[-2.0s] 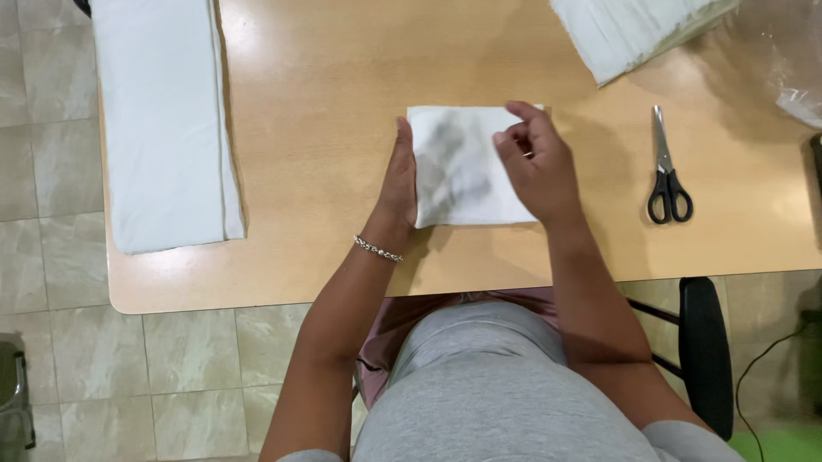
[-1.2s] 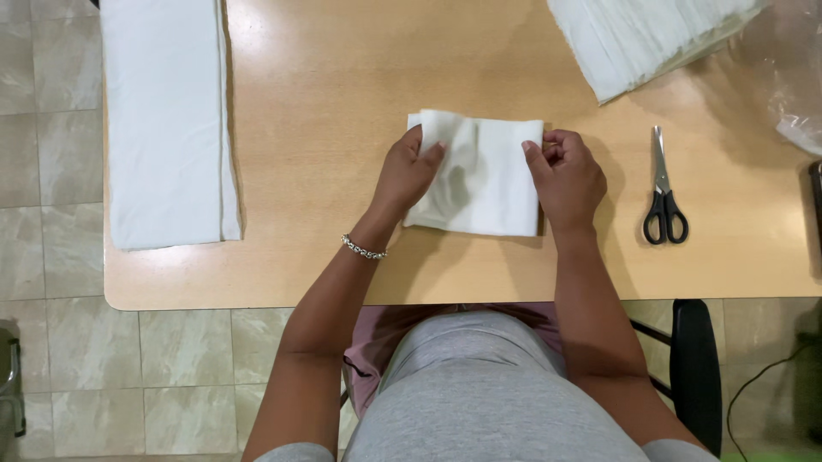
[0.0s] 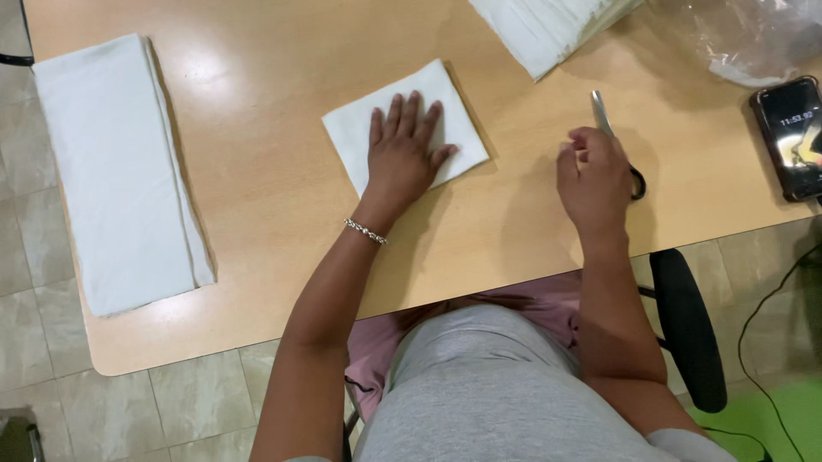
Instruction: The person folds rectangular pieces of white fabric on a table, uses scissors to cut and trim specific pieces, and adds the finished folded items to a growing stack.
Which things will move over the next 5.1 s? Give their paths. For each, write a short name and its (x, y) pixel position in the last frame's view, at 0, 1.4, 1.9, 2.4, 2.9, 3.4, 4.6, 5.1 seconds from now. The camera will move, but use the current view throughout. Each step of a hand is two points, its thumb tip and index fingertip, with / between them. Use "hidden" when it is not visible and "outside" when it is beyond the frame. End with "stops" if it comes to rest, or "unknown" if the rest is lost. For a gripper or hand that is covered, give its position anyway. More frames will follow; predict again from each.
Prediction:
black-handled scissors: (613, 144) (488, 196) (495, 187) (497, 179) (497, 179) (499, 179) (497, 176) (496, 173)
left hand: (455, 146)/(439, 106) (466, 153)/(463, 148) (462, 152)/(467, 141) (480, 167)/(470, 112) (469, 118)/(458, 78) (474, 157)/(472, 117) stops
right hand: (567, 147)/(572, 136) (510, 208)/(472, 220) (519, 197)/(476, 207) (518, 189)/(477, 201) (515, 190)/(478, 204) (519, 189)/(477, 200) (517, 186)/(481, 201) (513, 181)/(480, 196)

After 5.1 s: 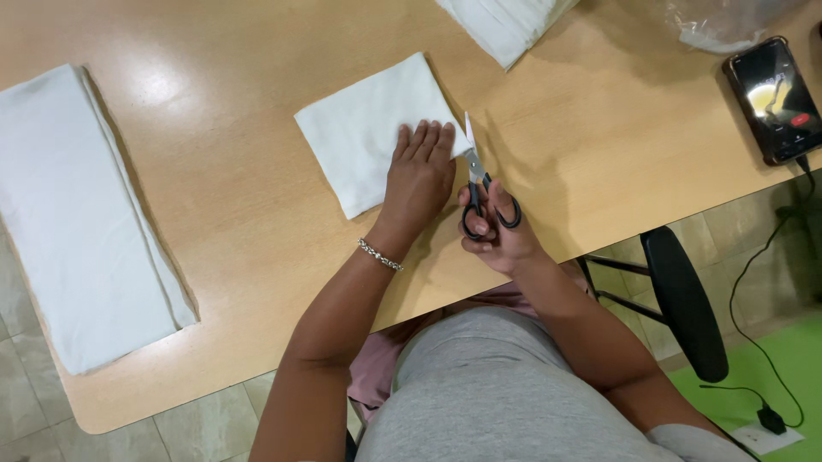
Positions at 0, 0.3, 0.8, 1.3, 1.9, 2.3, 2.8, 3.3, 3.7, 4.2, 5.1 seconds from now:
square folded white cloth: (381, 135) (382, 135) (383, 135) (385, 135) (384, 135) (385, 134) (391, 134) (393, 135) (395, 135) (396, 135) (402, 134)
black-handled scissors: (478, 175) (475, 177) (472, 171) (471, 165) (470, 146) (468, 148) (468, 144) (470, 137) (472, 131) (473, 126) (481, 110)
left hand: (452, 152)/(450, 122) (452, 153)/(451, 124) (454, 156)/(455, 125) (453, 159)/(456, 128) (451, 157)/(454, 129) (447, 155)/(454, 128) (447, 155)/(459, 133) (445, 160)/(459, 137) stops
right hand: (497, 180)/(464, 198) (486, 181)/(461, 200) (483, 173)/(456, 193) (483, 166)/(454, 187) (490, 143)/(453, 169) (482, 147)/(454, 170) (475, 143)/(453, 171) (475, 130)/(465, 164) (479, 124)/(468, 157) (482, 119)/(471, 154) (495, 97)/(472, 137)

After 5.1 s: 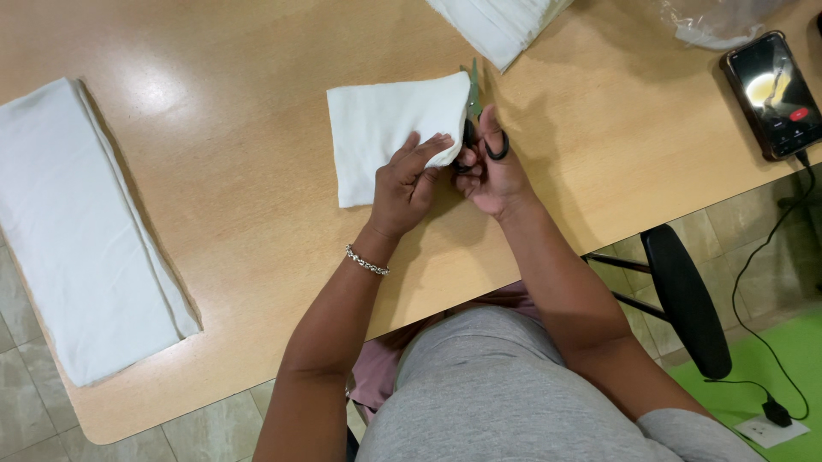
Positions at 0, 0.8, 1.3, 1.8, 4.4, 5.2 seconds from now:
black-handled scissors: (475, 113) (532, 116) (596, 122) (588, 142) stops
left hand: (439, 160)/(451, 144) (453, 167)/(456, 152) (440, 162)/(435, 146) (385, 158)/(346, 155) outside (31, 130)/(39, 110)
right hand: (490, 99)/(468, 139) (491, 172)/(514, 141) (590, 169)/(626, 118) (447, 120)/(463, 114) unknown

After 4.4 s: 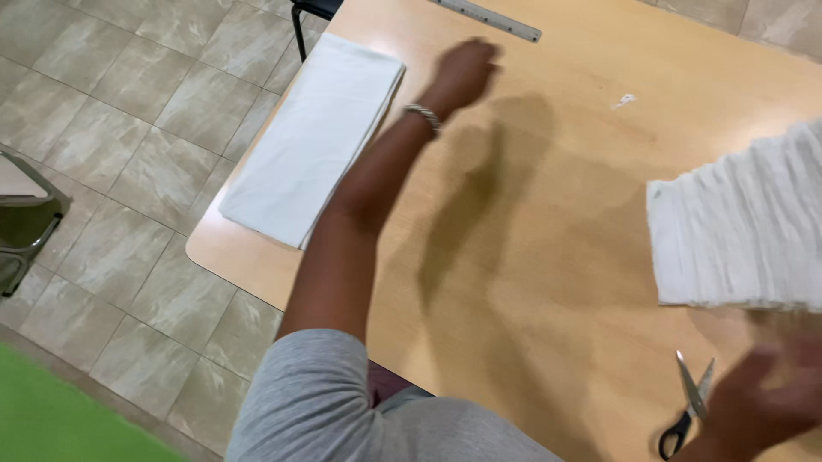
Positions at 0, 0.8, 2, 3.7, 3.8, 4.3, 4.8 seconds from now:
long rectangular white cloth: (312, 139) (314, 133) (279, 139) (463, 308) (457, 312) (467, 309) (473, 314)
left hand: (499, 68)/(502, 59) (354, 61)/(367, 55) (285, 71)/(274, 89) (528, 381)/(543, 378) (531, 397)/(541, 397) (546, 388)/(551, 381) (547, 391)/(557, 383)

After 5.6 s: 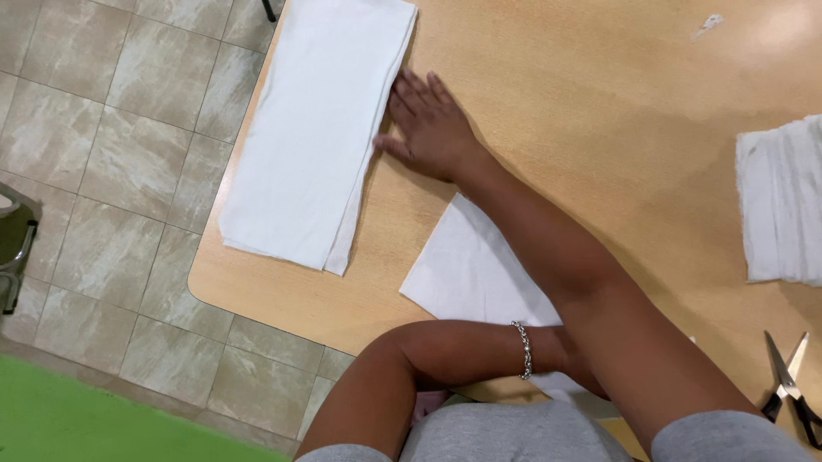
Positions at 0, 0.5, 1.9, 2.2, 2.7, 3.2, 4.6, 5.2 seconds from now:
black-handled scissors: (787, 386) (787, 386) (787, 386) (787, 386) (787, 386) (787, 386) (763, 392) outside
long rectangular white cloth: (514, 302) (511, 296) (527, 306) (532, 309) (533, 308) (536, 309) (553, 267) (550, 262)
left hand: (640, 387)/(627, 380) (623, 370)/(608, 364) (641, 385)/(624, 378) (639, 381)/(640, 373) (641, 380)/(642, 373) (644, 383)/(646, 372) (665, 352)/(691, 315) (661, 313)/(659, 312)
right hand: (372, 136)/(382, 84) (407, 42)/(451, 1) (596, 27)/(660, 9) (604, 99)/(638, 62) (668, 73)/(647, 74) (740, 75)/(730, 55) (742, 419)/(772, 411) (804, 443)/(814, 449)

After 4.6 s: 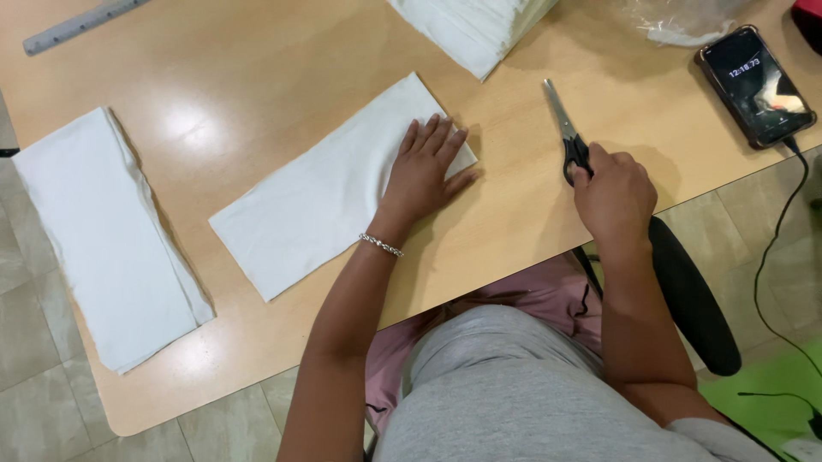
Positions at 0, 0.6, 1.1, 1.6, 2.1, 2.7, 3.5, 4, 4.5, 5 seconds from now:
black-handled scissors: (570, 139) (639, 113) (669, 110) stops
long rectangular white cloth: (344, 187) (332, 186) (302, 176) (297, 168) (272, 175) (274, 176) (266, 174) (260, 174) stops
left hand: (475, 174)/(466, 133) (439, 151)/(438, 152) (315, 120)/(313, 145) (264, 137)/(262, 166) (218, 152)/(224, 179) (220, 148)/(226, 176) (219, 150)/(224, 175) (212, 146)/(218, 171) (209, 147)/(218, 172) (219, 150)/(220, 162)
right hand: (577, 170)/(592, 146) (628, 147)/(641, 145) (548, 175)/(628, 139) (427, 143)/(483, 81) (517, 69)/(565, 18) (393, 163)/(426, 90) (363, 96)/(415, 31) (356, 99)/(392, 14) (365, 149)/(430, 94) (290, 2)/outside

